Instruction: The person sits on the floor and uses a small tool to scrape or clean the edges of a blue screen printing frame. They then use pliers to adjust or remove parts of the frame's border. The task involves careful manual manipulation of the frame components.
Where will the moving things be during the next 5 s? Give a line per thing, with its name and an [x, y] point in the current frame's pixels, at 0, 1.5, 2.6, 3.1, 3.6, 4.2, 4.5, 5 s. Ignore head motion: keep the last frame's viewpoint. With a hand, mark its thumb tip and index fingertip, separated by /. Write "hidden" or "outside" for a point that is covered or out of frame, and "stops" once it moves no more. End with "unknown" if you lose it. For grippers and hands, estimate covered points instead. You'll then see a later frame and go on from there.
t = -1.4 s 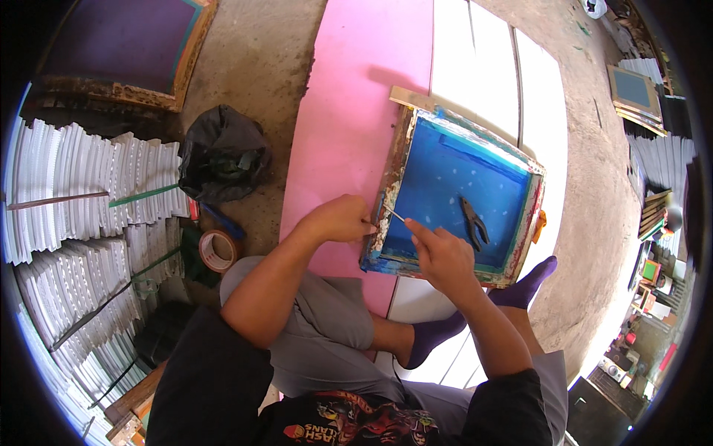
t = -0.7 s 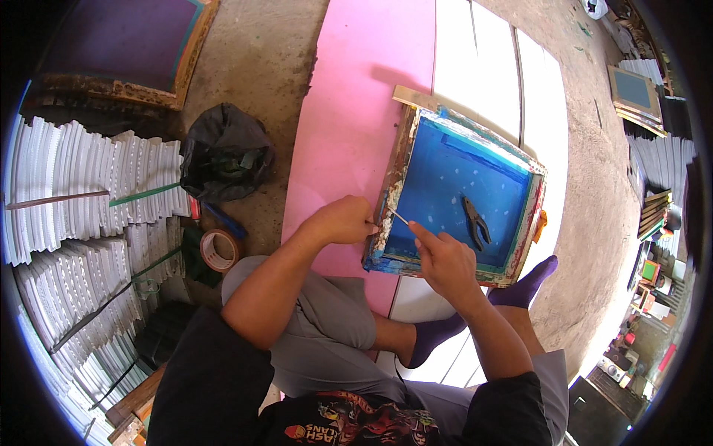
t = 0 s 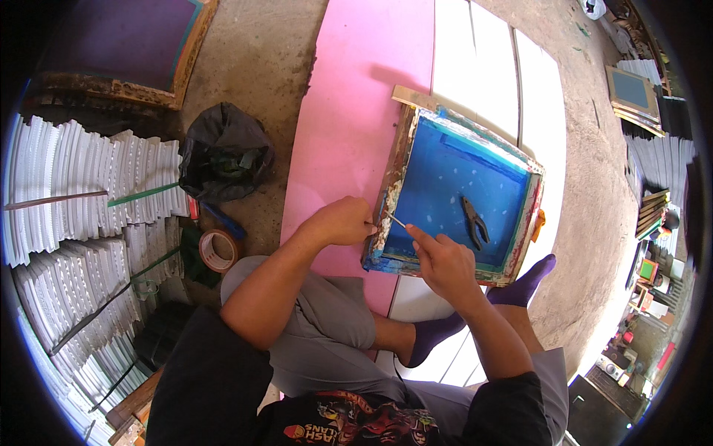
left hand: [372, 233]/[361, 232] [357, 233]/[354, 238] [359, 232]/[355, 239] [367, 229]/[359, 233] [372, 227]/[362, 228] [373, 226]/[364, 228] [373, 226]/[365, 233] [368, 225]/[361, 232]
right hand: [419, 247]/[412, 228] [427, 235]/[415, 220] [419, 222]/[405, 217] [426, 240]/[417, 224] [425, 239]/[416, 222] [420, 238]/[410, 222] [417, 234]/[410, 218] [415, 230]/[408, 217]

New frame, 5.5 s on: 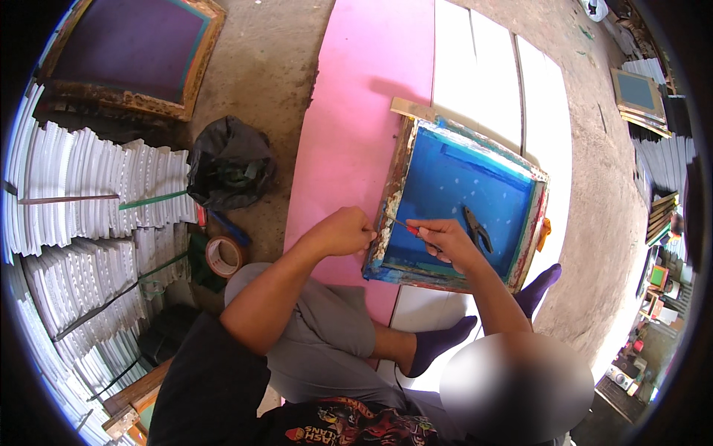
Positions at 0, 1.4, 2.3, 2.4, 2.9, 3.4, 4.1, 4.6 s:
right hand: [420, 231]/[410, 222] [420, 242]/[412, 229] [430, 242]/[422, 224] [429, 242]/[421, 224] [422, 247]/[416, 228] [434, 239]/[425, 222] stops

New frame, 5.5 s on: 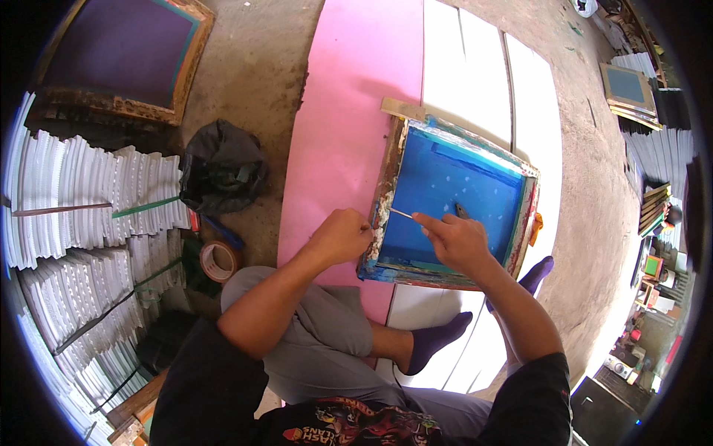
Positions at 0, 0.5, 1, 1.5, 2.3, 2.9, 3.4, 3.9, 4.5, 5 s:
right hand: [428, 231]/[418, 216] [426, 228]/[415, 215] [425, 227]/[412, 213] [422, 223]/[410, 211] [424, 215]/[412, 204] [423, 213]/[412, 204] [426, 206]/[414, 199] [427, 224]/[418, 208] [419, 225]/[411, 208] [422, 220]/[413, 206]

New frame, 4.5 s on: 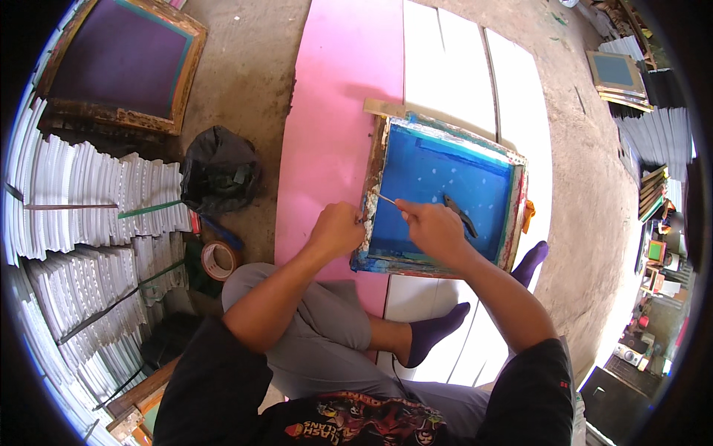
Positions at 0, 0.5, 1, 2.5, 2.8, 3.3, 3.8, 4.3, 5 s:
small red-handled screwdriver: [397, 204] [398, 201] [399, 195] [402, 181] [400, 182] [399, 195] [395, 194] [406, 185] [394, 174]
left hand: [360, 227]/[353, 231] [354, 218]/[351, 224] [359, 216]/[352, 223] [361, 215]/[362, 211] [361, 211]/[359, 211] [364, 205]/[357, 208] [368, 204]/[361, 203] [370, 205]/[364, 198] [372, 208]/[367, 176]
right hand: [407, 218]/[398, 202] [410, 213]/[400, 200] [418, 201]/[404, 193] [420, 187]/[406, 179] [414, 188]/[401, 179] [418, 198]/[405, 190] [403, 208]/[400, 192] [406, 197]/[413, 179] [398, 185]/[402, 168]

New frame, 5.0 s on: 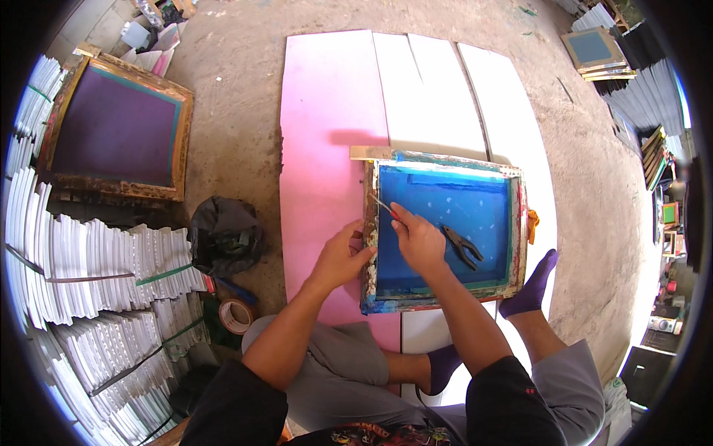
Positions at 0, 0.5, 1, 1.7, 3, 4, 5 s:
wooden screen printing frame with blue mesh: [443, 233] [445, 233] [440, 232] [436, 234] [426, 233] [442, 240] [454, 239]
small red-handled screwdriver: [392, 213] [485, 245] [532, 252] [560, 222] [553, 239] [552, 228] [538, 232]
left hand: [374, 250]/[365, 220] [371, 257]/[358, 233] [351, 283]/[368, 275] [345, 308]/[356, 302] [374, 323]/[385, 313] [388, 328]/[394, 319] [418, 339]/[427, 325]
right hand: [397, 223]/[399, 205] [469, 246]/[478, 231] [504, 247]/[512, 230] [515, 214]/[518, 207] [514, 221]/[516, 219] [517, 221]/[529, 208] [498, 204]/[506, 197]

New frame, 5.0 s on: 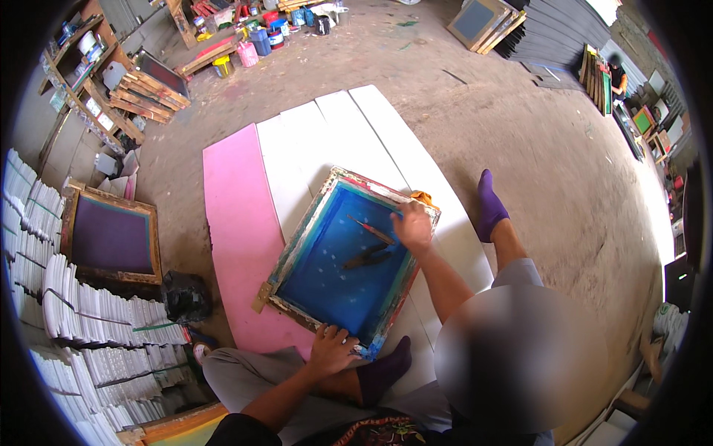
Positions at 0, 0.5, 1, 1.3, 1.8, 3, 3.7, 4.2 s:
wooden screen printing frame with blue mesh: [348, 261] [348, 262] [364, 252] [355, 247] [332, 240] [325, 241] stops
orange cloth: [421, 198] [406, 180] [343, 228] [343, 228] [343, 228] [206, 326] [176, 365] [184, 363]
left hand: [356, 356]/[356, 341] [359, 357]/[359, 343] [363, 329]/[350, 307] [283, 294]/[275, 288] [282, 306]/[278, 305] [210, 317]/[211, 312] [185, 351]/[187, 341] [293, 323]/[283, 307]
right hand: [395, 216]/[402, 206] [412, 181]/[410, 184] [414, 252]/[439, 240] [409, 244]/[422, 236] [356, 223]/[362, 203] [223, 318]/[215, 308] [200, 342]/[191, 337] [322, 279]/[317, 264]

